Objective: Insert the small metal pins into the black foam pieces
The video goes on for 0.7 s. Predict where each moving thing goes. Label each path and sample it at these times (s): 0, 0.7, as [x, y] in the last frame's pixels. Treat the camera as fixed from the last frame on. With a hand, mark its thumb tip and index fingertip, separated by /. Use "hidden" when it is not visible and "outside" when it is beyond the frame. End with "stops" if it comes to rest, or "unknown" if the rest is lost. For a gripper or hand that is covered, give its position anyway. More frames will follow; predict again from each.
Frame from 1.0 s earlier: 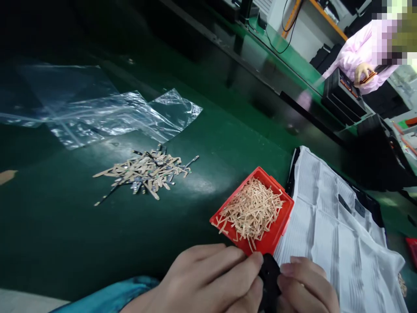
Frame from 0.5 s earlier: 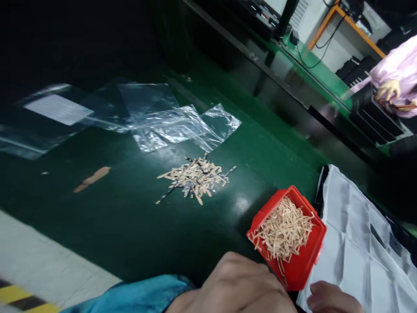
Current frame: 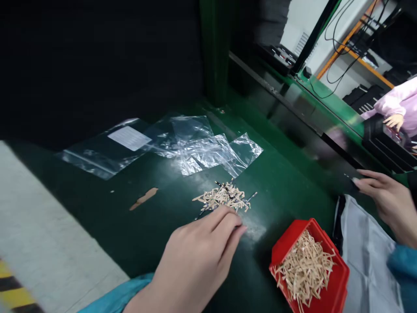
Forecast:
flat black piece: [352, 183] [338, 174]
left hand: [237, 224]/[240, 231] [253, 196]/[259, 205]
right hand: [355, 171]/[354, 172] [352, 220]/[344, 206]

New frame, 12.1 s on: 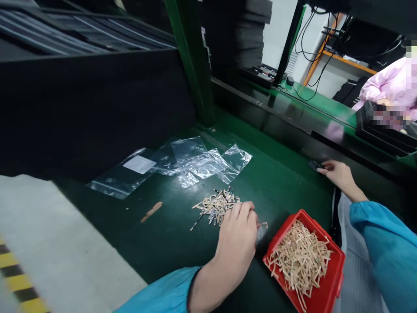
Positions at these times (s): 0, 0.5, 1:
flat black piece: [315, 165] [326, 173] [326, 173]
thin metal pin strip: [262, 224] [261, 232] [270, 258]
left hand: [253, 221]/[257, 223] [278, 234]/[261, 240] [291, 263]/[268, 267]
right hand: [319, 161]/[321, 157] [292, 260]/[290, 286] [277, 270]/[272, 297]

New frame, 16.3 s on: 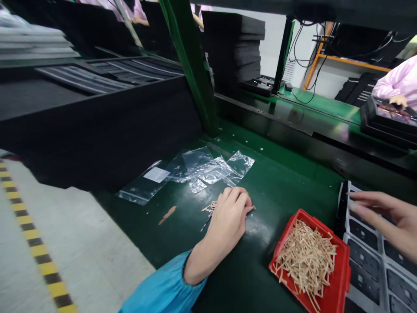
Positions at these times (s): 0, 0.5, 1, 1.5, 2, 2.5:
thin metal pin strip: [251, 210] [243, 235] [231, 229] [229, 225] [242, 233] hidden
left hand: [256, 205]/[251, 206] [249, 229]/[241, 227] [233, 226]/[231, 223] [224, 215]/[234, 206] [242, 235]/[248, 233] [218, 206]/[225, 210]

